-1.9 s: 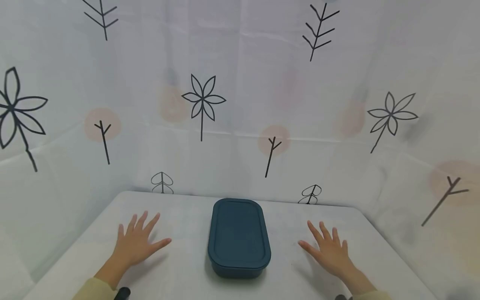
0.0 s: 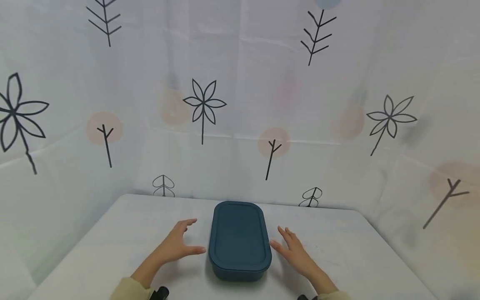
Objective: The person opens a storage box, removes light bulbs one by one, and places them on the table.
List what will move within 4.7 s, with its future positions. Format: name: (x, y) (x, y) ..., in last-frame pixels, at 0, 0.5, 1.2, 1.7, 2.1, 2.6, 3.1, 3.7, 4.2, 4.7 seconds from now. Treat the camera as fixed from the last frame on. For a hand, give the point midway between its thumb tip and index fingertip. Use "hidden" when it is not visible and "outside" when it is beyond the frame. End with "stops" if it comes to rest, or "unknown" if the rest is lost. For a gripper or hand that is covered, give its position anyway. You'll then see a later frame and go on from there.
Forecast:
dark teal box lid: (240, 235) (240, 235) (240, 235) (240, 234) (242, 231) (243, 227) (235, 219) (219, 216) (207, 217) (191, 218)
left hand: (207, 234) (217, 237) (220, 240) (219, 240) (221, 237) (221, 233) (212, 226) (194, 224) (182, 225) (166, 224)
right hand: (282, 234) (274, 235) (270, 238) (270, 237) (271, 233) (274, 228) (269, 224) (253, 222) (242, 223) (227, 226)

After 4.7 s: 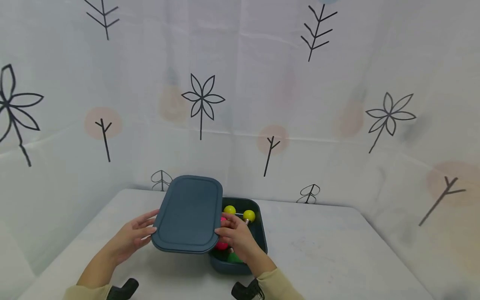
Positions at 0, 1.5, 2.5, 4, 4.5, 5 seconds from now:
dark teal box lid: (189, 213) (152, 216) (152, 231) stops
left hand: (163, 219) (127, 228) (127, 240) (144, 222) (166, 218) (189, 222)
right hand: (225, 222) (181, 225) (181, 241) (182, 213) (196, 206) (211, 204)

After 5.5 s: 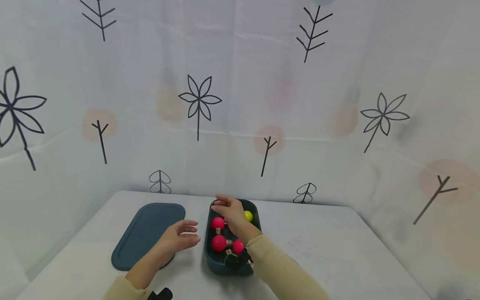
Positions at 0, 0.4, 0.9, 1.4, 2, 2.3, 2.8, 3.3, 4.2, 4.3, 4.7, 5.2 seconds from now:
purple light bulb: (235, 223) (235, 223) (235, 223) (235, 223) (235, 223) (232, 223) (230, 222) (226, 218) (241, 215) (244, 214) (254, 213) (262, 213)
left hand: (205, 231) (212, 235) stops
right hand: (220, 202) (227, 203) (234, 204) (240, 213) (242, 220) (239, 224) (237, 222) (233, 218) (249, 216) (252, 215) (261, 213) (270, 213)

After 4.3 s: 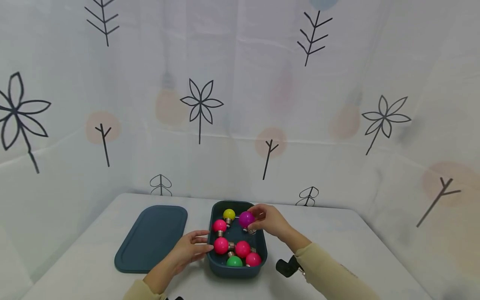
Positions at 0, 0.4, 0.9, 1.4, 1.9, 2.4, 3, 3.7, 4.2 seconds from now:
purple light bulb: (247, 220) (256, 219) (265, 219) (273, 220) (278, 222) (278, 225) (276, 228) stops
right hand: (255, 220) (264, 219) (272, 219) (281, 220) (286, 223) (287, 226) (285, 229) (286, 226) (286, 223)

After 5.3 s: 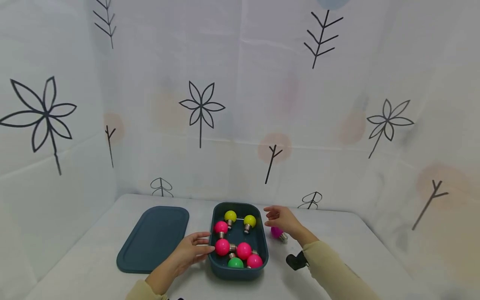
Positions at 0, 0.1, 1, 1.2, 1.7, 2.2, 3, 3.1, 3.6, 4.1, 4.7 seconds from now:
pink light bulb: (221, 228) (221, 228) (221, 228) (221, 228) (221, 228) (221, 228) (222, 239) (222, 240) (222, 239) (221, 233) (237, 232)
left hand: (218, 242) (218, 242) (223, 257) stops
right hand: (272, 218) (270, 217) (257, 226) (253, 226) (245, 227) (237, 230) (232, 239) (231, 240) (230, 240) (231, 233) (247, 233)

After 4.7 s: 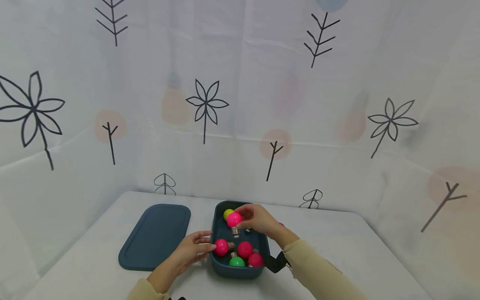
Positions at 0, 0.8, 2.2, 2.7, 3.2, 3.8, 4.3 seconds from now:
pink light bulb: (234, 221) (253, 224) (287, 226) (293, 228) (295, 231) stops
right hand: (242, 220) (260, 224) (296, 228) (302, 229) (304, 232) stops

